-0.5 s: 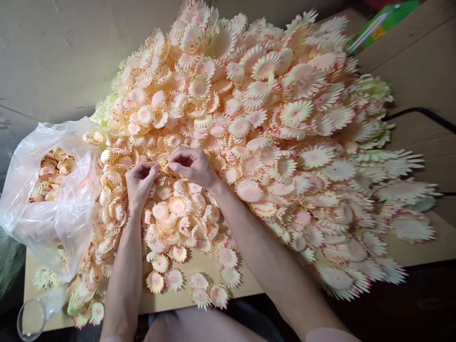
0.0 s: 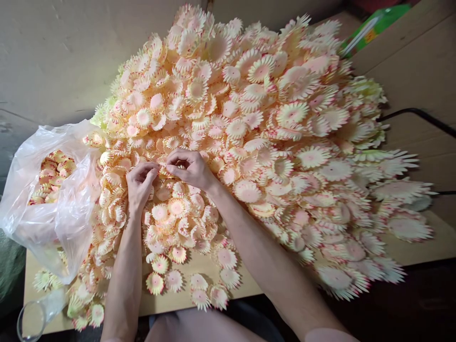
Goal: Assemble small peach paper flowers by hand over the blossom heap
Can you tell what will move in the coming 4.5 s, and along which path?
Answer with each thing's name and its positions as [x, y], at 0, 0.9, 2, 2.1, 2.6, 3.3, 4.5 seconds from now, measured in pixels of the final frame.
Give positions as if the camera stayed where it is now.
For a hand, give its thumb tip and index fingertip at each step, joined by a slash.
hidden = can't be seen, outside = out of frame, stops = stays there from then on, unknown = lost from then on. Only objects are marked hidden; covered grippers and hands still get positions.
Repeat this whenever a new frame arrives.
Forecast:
left hand: [156, 170]/[160, 171] [167, 174]/[160, 172] [160, 170]/[165, 168] [160, 169]/[164, 168] [162, 171]/[159, 167] [165, 170]/[154, 169] [155, 168]/[156, 170]
right hand: [166, 168]/[168, 170] [162, 169]/[165, 167] [163, 164]/[165, 162] [163, 165]/[165, 161] [161, 170]/[164, 168] [165, 161]/[171, 165] [160, 172]/[158, 168]

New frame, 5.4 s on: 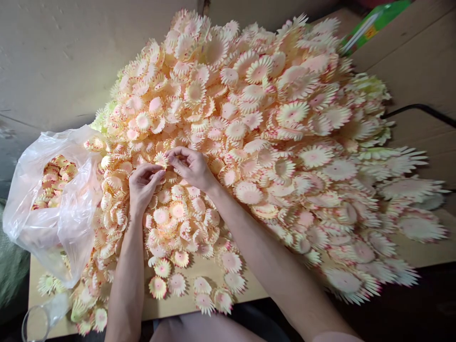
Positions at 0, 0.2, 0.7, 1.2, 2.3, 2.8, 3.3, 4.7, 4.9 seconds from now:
small folded peach paper flower: [163, 160] [163, 161] [168, 160] [177, 146] [161, 167] stops
left hand: [165, 173]/[162, 170] [165, 173]/[163, 166] [165, 174]/[160, 163] [160, 174]/[153, 165] [163, 177]/[158, 160] [163, 179]/[159, 162] [165, 181]/[160, 164] [164, 181]/[159, 162] [165, 181]/[154, 154]
right hand: [167, 161]/[167, 161] [163, 171]/[165, 161] [166, 161]/[176, 165] [174, 155]/[182, 152] [163, 171]/[162, 172] [162, 174]/[161, 173] [165, 173]/[163, 175] stops

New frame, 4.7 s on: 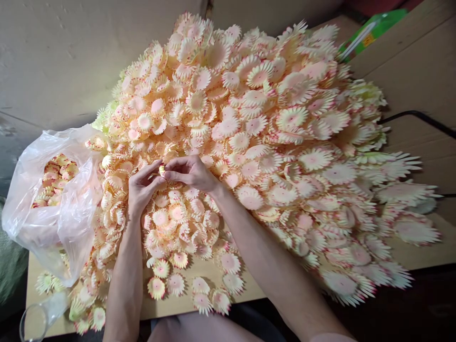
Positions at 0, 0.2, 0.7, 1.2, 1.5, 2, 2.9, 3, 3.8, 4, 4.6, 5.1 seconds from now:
small folded peach paper flower: [162, 170] [163, 169] [153, 157] hidden hidden hidden hidden hidden hidden hidden hidden hidden
pink-tipped peach paper blossom: [180, 259] [180, 259] [180, 259] [180, 259] [179, 261] [163, 197] [160, 165] [159, 164] [156, 163] [157, 163] [157, 165] [159, 170]
left hand: [165, 181]/[159, 162] [166, 182]/[154, 154] [151, 171]/[152, 157] unknown
right hand: [164, 178]/[163, 175] [164, 176]/[165, 173] [159, 165]/[156, 164] [113, 239]/[108, 237] [195, 273]/[185, 281] [170, 210]/[170, 200] [163, 168]/[165, 163] [162, 168]/[164, 163] [160, 169]/[162, 164] [161, 168]/[162, 164] [162, 163]/[166, 160] [164, 161]/[159, 164]

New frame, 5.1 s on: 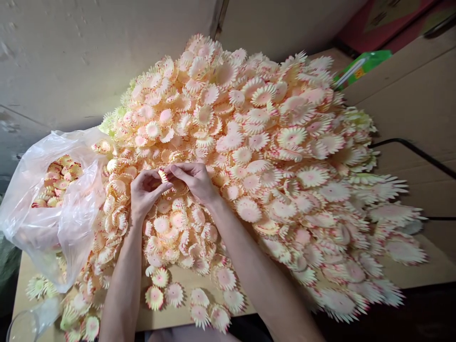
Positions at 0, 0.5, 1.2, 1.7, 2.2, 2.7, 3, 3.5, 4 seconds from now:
pink-tipped peach paper blossom: [163, 176] [158, 175] [158, 173] [154, 173] stops
left hand: [171, 190]/[159, 178] [163, 181]/[158, 170] [160, 179]/[160, 169] [159, 178]/[159, 175] [159, 178]/[159, 170] [162, 180]/[160, 175] [159, 179]/[159, 171] [162, 181]/[157, 171] [159, 176]/[157, 171]

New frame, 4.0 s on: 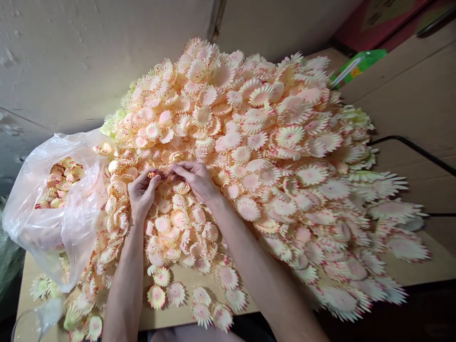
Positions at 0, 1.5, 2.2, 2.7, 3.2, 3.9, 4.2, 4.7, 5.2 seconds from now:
pink-tipped peach paper blossom: [155, 174] [161, 175] [167, 177] stops
left hand: [159, 176]/[158, 171] [165, 183]/[161, 169] [171, 188]/[165, 170] [166, 182]/[166, 173] [168, 184]/[166, 170] [170, 185]/[165, 169] [169, 184]/[165, 171] [171, 186]/[164, 169] [171, 187]/[165, 169]
right hand: [171, 166]/[168, 172] [169, 177]/[166, 169] [170, 173]/[169, 168] [174, 166]/[172, 166] [171, 174]/[170, 168] [170, 175]/[169, 170] [170, 177]/[168, 171] [170, 180]/[169, 171] [168, 181]/[168, 171]

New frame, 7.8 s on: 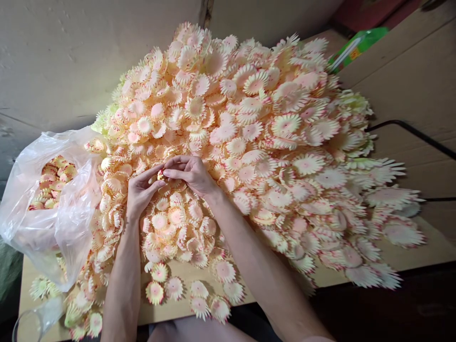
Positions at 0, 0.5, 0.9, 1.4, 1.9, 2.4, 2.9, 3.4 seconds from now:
left hand: [165, 184]/[161, 165] [166, 185]/[161, 165] [167, 185]/[161, 166] [167, 185]/[162, 166] [167, 185]/[162, 167] [166, 184]/[162, 167] [163, 181]/[161, 166] [157, 174]/[157, 166]

